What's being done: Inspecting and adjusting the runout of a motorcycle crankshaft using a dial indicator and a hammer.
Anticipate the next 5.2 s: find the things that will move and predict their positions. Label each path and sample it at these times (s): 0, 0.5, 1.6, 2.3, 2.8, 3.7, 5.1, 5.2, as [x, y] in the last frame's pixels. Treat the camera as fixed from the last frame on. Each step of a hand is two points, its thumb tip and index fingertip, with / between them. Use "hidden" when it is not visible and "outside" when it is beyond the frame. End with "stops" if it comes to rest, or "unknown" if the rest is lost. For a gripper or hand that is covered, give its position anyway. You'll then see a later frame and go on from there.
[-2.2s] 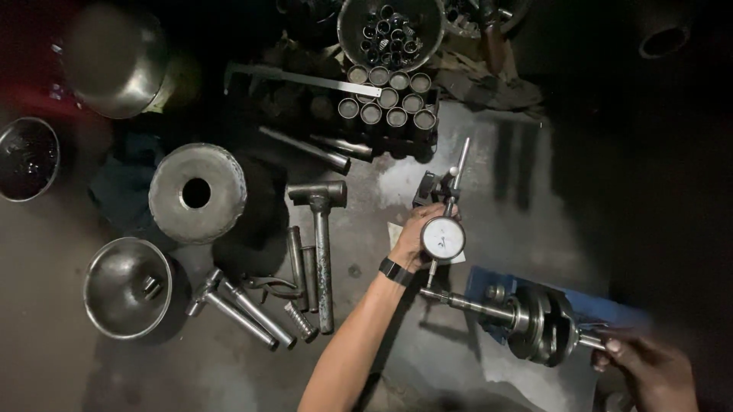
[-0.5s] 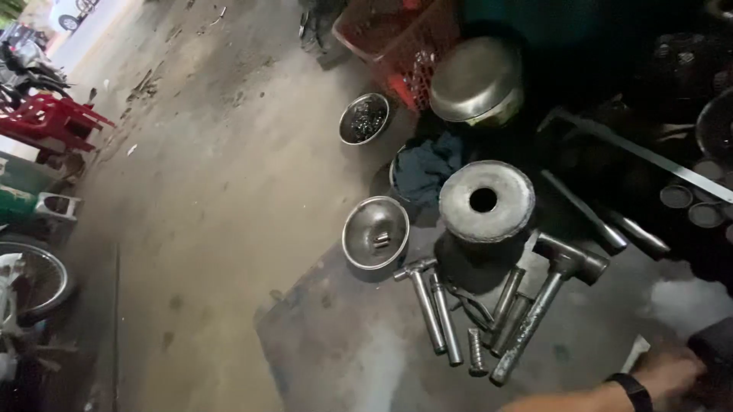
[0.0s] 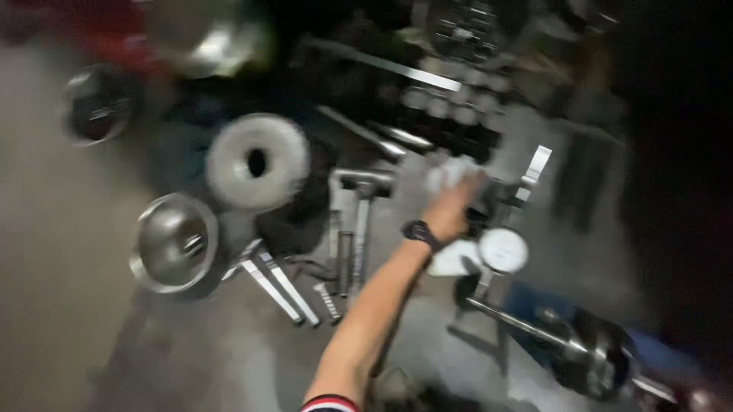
motorcycle crankshaft: [593, 357] [589, 370] [589, 370] [588, 375] [584, 363] [593, 360] outside outside
left hand: [465, 225]/[483, 175] [470, 218]/[485, 174] [466, 219]/[482, 177] [470, 221]/[484, 177] [499, 336]/[490, 294] [547, 365]/[529, 305] outside/[473, 385] [395, 402]/[401, 377]
right hand: [730, 382]/[704, 376] [695, 403]/[661, 400] [678, 406]/[667, 398] [679, 409]/outside [651, 409]/[657, 384] [645, 407]/[657, 381] unknown

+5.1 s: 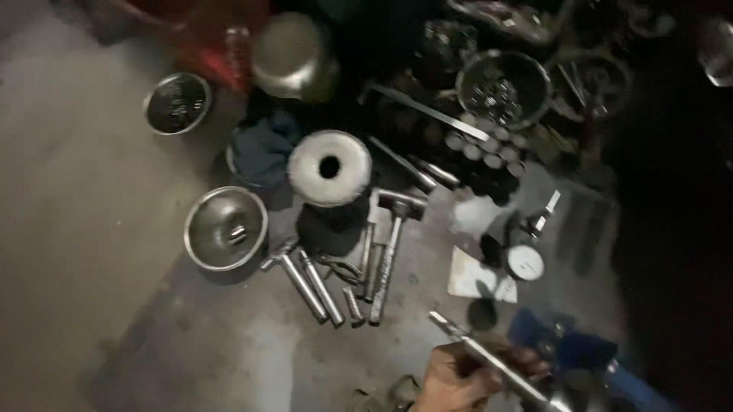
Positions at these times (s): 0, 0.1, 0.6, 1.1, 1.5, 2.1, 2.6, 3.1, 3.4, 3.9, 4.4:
motorcycle crankshaft: [578, 405] [520, 390] [298, 203] [288, 158] [295, 165] stops
short ribbed steel punch: [353, 306] [353, 306] [353, 306] [353, 306] [353, 306] [350, 318] [312, 332] [284, 252] [292, 142] [334, 151] [334, 157]
thick steel striking bar: [373, 272] [373, 272] [373, 272] [373, 272] [373, 272] [373, 272] [373, 272] [377, 275] [380, 270] [392, 201] [406, 25]
left hand: [504, 377]/[507, 353] [440, 363]/[443, 347] [289, 203]/[300, 207] [286, 170]/[292, 172] [279, 192]/[279, 187] [332, 337]/[342, 302] [323, 329]/[323, 326] [295, 257]/[295, 240] [299, 151]/[297, 131] [328, 165]/[325, 140] [325, 173]/[322, 142]

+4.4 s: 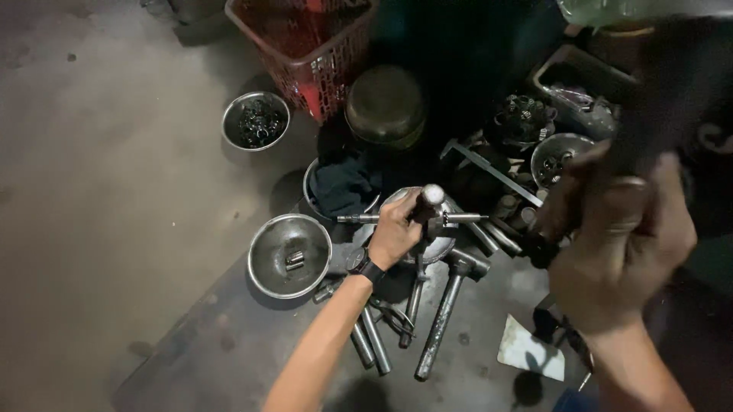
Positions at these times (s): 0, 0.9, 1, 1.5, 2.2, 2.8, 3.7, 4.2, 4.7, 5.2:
motorcycle crankshaft: [432, 222] [432, 222] [432, 222] [430, 202] outside outside outside outside outside outside
short ribbed steel punch: [429, 201] [429, 321] [419, 317] stops
thick steel striking bar: [647, 126] [466, 326] [462, 323] [457, 313] stops
left hand: [418, 215]/[425, 187] [433, 327]/[421, 324] [423, 318]/[415, 314] [362, 212]/[369, 217] [555, 400]/[553, 371] outside/[602, 410] [562, 396]/[565, 402] outside/[570, 384] outside/[579, 385] outside/[579, 388]
right hand: [563, 182]/[541, 197] [457, 326]/[470, 344] [458, 323]/[470, 339] [458, 223]/[454, 205] outside outside outside outside outside outside

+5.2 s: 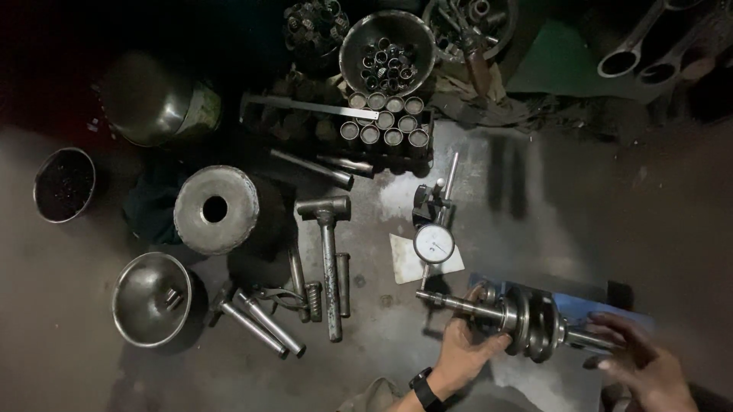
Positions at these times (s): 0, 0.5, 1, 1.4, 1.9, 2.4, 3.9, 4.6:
motorcycle crankshaft: [530, 324] [511, 316] [506, 311] [506, 314] [503, 314] [523, 318] [555, 338] [558, 339]
left hand: [507, 339]/[484, 288] [489, 331]/[469, 285] [483, 327]/[465, 284] [480, 327]/[463, 285] [481, 329]/[465, 286] [410, 260]/[393, 230] [423, 220]/[424, 182] [426, 220]/[424, 181]
right hand: [600, 364]/[593, 348] [580, 337]/[580, 328] [577, 323]/[566, 338] [568, 344]/[569, 316] [565, 337]/[565, 327] [614, 326]/[595, 314] [638, 338]/[621, 356] [622, 351]/[627, 351]

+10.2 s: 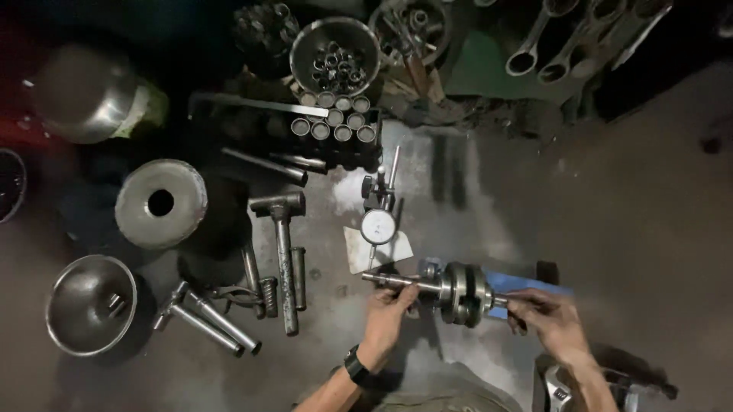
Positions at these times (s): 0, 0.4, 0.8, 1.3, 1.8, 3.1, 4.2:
motorcycle crankshaft: [463, 294] [439, 400] [322, 364] [78, 229] [138, 228] [125, 220] [125, 220]
short ribbed steel punch: [269, 298] [269, 298] [269, 298] [269, 298] [269, 298] [284, 297] [121, 209]
thick steel striking bar: [299, 278] [299, 278] [299, 278] [299, 278] [299, 278] [317, 281] outside
left hand: [415, 290]/[418, 288] [389, 366]/[398, 348] [244, 389]/[251, 371] [67, 252]/[62, 232] [128, 247]/[129, 236] [285, 303]/[276, 304] [119, 232]/[92, 198]

